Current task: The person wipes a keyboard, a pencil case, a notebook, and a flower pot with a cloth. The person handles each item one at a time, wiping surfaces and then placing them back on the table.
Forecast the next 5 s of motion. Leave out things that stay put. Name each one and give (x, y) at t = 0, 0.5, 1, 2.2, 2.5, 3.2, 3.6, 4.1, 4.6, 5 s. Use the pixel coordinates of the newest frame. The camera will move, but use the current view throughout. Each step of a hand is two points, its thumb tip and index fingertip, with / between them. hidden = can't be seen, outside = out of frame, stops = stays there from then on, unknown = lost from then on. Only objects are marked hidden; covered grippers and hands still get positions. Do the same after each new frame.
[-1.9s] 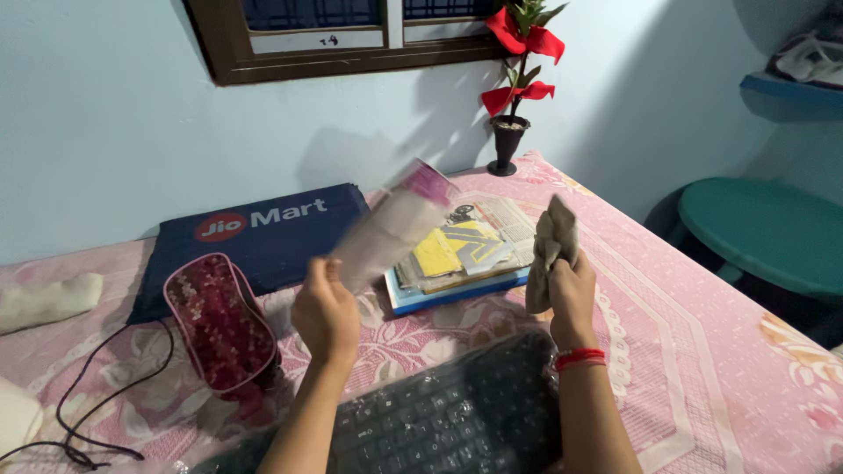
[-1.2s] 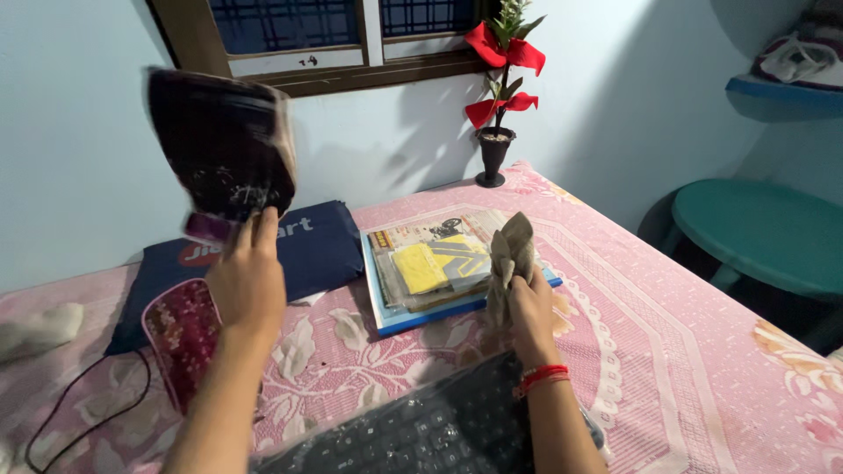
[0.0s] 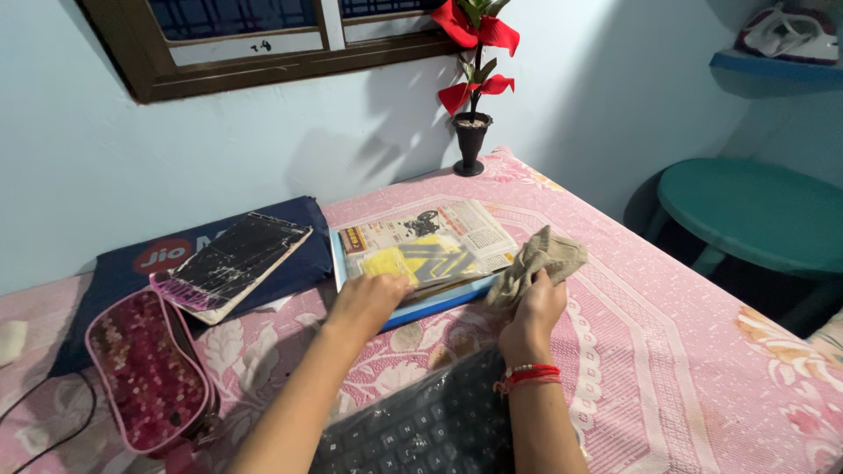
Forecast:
beige cloth: (540, 263) (386, 296) (390, 297) (358, 296) (426, 279) (492, 267) (519, 266) (506, 265) stops
clear packet with yellow pieces: (415, 263) (432, 290) (421, 295) (395, 287) (377, 304) (211, 274) (229, 265) stops
folded newspaper: (432, 234) (432, 234) (432, 234) (432, 234) (432, 234) (432, 234) (432, 234) (432, 234) (420, 248) (415, 248)
left hand: (400, 286)/(398, 289) (357, 338)/(332, 305) (360, 323)/(364, 322) (339, 345)/(360, 340) (327, 322)/(352, 312) (247, 313)/(216, 299) (248, 306)/(203, 283) (423, 298)/(402, 268) (420, 294)/(403, 290) (401, 296)/(405, 298)
right hand: (540, 266)/(535, 250) (382, 332)/(383, 296) (371, 340)/(366, 310) (364, 341)/(363, 311) (422, 303)/(433, 301) (508, 267)/(492, 270) (543, 261)/(518, 257) (534, 260)/(513, 255) (528, 260)/(506, 255) (528, 258)/(505, 255)

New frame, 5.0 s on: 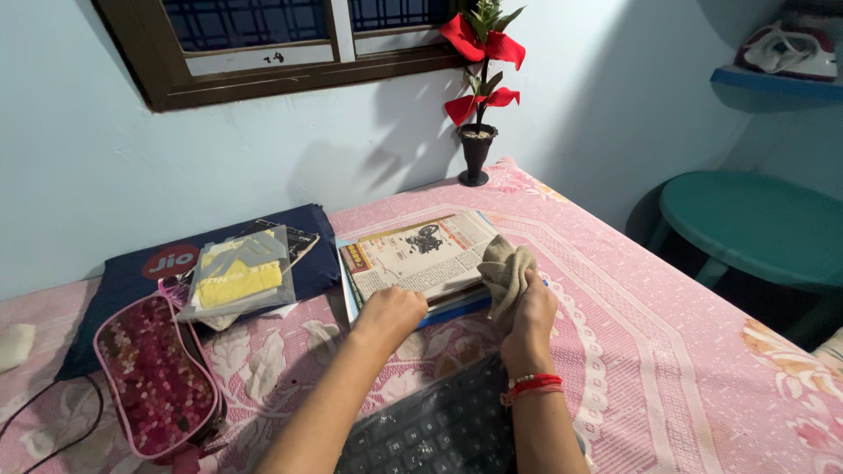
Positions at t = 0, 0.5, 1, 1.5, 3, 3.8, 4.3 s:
beige cloth: (506, 274) (501, 271) (563, 278) (539, 267) (527, 274) (523, 276) (450, 289)
folded newspaper: (421, 259) (427, 279) (375, 178) (266, 256) (278, 234) stops
square golden plate: hidden (416, 251) (416, 251) (416, 251) (416, 251) (432, 269) (414, 337)
left hand: (407, 306)/(410, 308) (420, 340)/(408, 308) (328, 253)/(329, 267) (273, 301)/(264, 297) (372, 285)/(363, 268) (409, 307)/(412, 297) (382, 353)/(350, 316)
right hand: (532, 270)/(510, 267) (513, 264)/(503, 269) (580, 280)/(578, 267) (554, 259)/(544, 261) (545, 265)/(533, 258) (550, 266)/(534, 266) (450, 296)/(452, 284)

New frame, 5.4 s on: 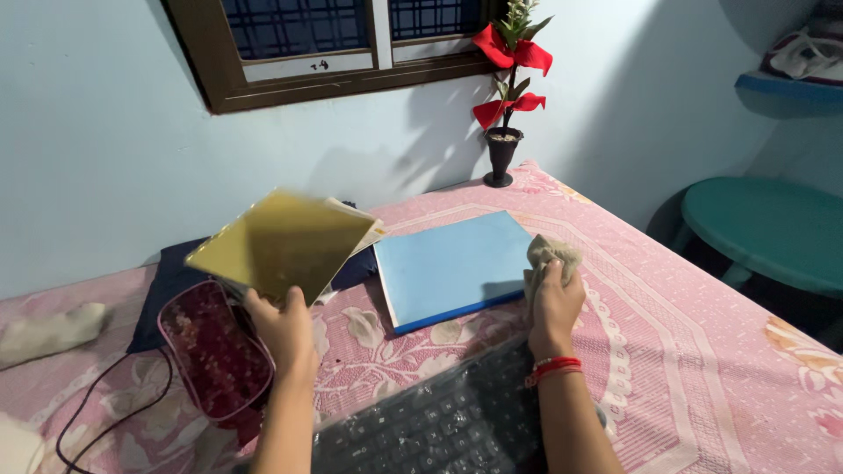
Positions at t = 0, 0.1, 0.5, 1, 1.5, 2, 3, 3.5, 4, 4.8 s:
beige cloth: (551, 261) (551, 258) (552, 259) (528, 262) (527, 260) (545, 254) (417, 280) (493, 225) (396, 258) (426, 291)
square golden plate: (283, 245) (284, 262) (255, 269) stops
light blue folder: (456, 269) (456, 269) (456, 269) (485, 264) (495, 256) (443, 282) (414, 300) (430, 295) (454, 315) (309, 292)
left hand: (294, 285)/(256, 277) (315, 302)/(285, 289) (410, 325)/(366, 296) (434, 306)/(425, 300) (463, 280)/(457, 283) (376, 298)/(368, 294) (345, 311)/(347, 311) (350, 309)/(360, 306) (357, 317)/(363, 310) (206, 286)/(267, 264)
right hand: (557, 259)/(547, 255) (558, 259)/(548, 254) (559, 258)/(547, 255) (533, 258)/(523, 257) (530, 258)/(522, 260) (549, 254)/(536, 254) (409, 311)/(420, 287) (481, 262)/(499, 219) (405, 306)/(411, 248) (451, 303)/(440, 280)

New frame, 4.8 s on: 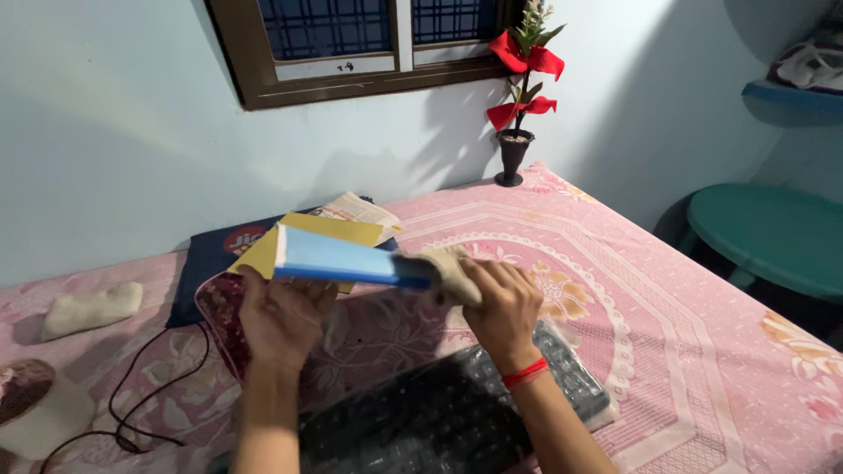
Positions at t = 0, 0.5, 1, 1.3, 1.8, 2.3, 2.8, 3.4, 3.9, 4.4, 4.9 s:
beige cloth: (448, 275) (517, 244) (413, 283) (443, 264) (420, 271) (361, 316) (490, 270) (533, 245) (446, 280) (580, 306) (580, 306)
light blue folder: (362, 261) (402, 225) (354, 283) (428, 298) (426, 279) (375, 250) (407, 231) (393, 309) (382, 306) (335, 273) (396, 271)
left hand: (247, 266)/(300, 249) (361, 281)/(350, 255) (341, 285)/(339, 261) (374, 306)/(366, 259) (367, 288)/(364, 259) (324, 276)/(321, 257) (325, 264)/(356, 252) (364, 299)/(356, 280) (363, 300)/(359, 278) (349, 281)/(333, 255) (336, 275)/(352, 272)
right hand: (471, 287)/(462, 265) (481, 258)/(485, 265) (440, 289)/(443, 235) (433, 305)/(430, 252) (402, 324)/(399, 261) (375, 371)/(364, 289) (485, 269)/(483, 246) (497, 263)/(491, 253) (468, 308)/(460, 305) (465, 305)/(473, 252) (473, 289)/(481, 278)

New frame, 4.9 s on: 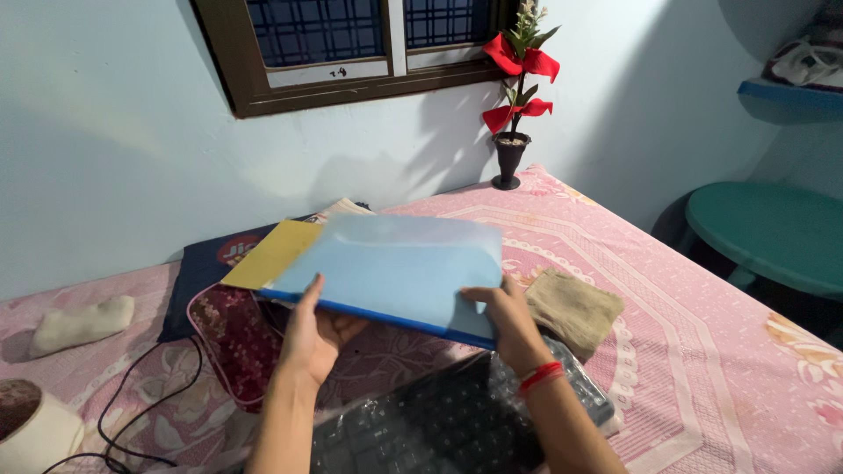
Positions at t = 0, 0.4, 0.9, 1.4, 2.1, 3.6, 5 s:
beige cloth: (573, 311) (573, 311) (573, 311) (573, 311) (573, 311) (546, 300) (511, 211)
light blue folder: (389, 276) (411, 261) (429, 256) (430, 202) (459, 221) (447, 211) (447, 211)
left hand: (327, 283)/(344, 278) (320, 289)/(323, 286) (321, 278)/(339, 280) (378, 226)/(376, 210) (419, 255)/(411, 245) (420, 257)/(417, 244) (431, 310)/(431, 238)
right hand: (466, 293)/(476, 281) (488, 280)/(493, 252) (522, 266)/(519, 238) (593, 249)/(558, 238) (521, 269)/(515, 257) (541, 274)/(540, 267) (508, 167)/(518, 133)

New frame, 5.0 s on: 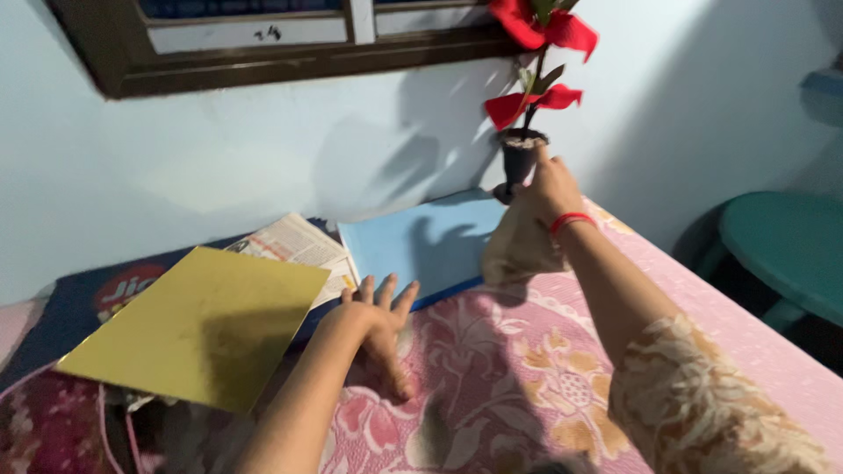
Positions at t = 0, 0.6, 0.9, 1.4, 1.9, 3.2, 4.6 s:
beige cloth: (520, 246) (509, 234) (521, 222) outside hidden hidden hidden
black pot with red flowers: (519, 159) (517, 167) (534, 162) (480, 267) outside outside outside
left hand: (401, 396)/(410, 282) (429, 360)/(411, 282) (433, 357)/(415, 278) (422, 346)/(403, 290) outside/(352, 394) outside outside
right hand: (519, 189)/(536, 144) (529, 178)/(520, 152) (538, 169)/(523, 153) (514, 254)/(489, 233) outside outside outside

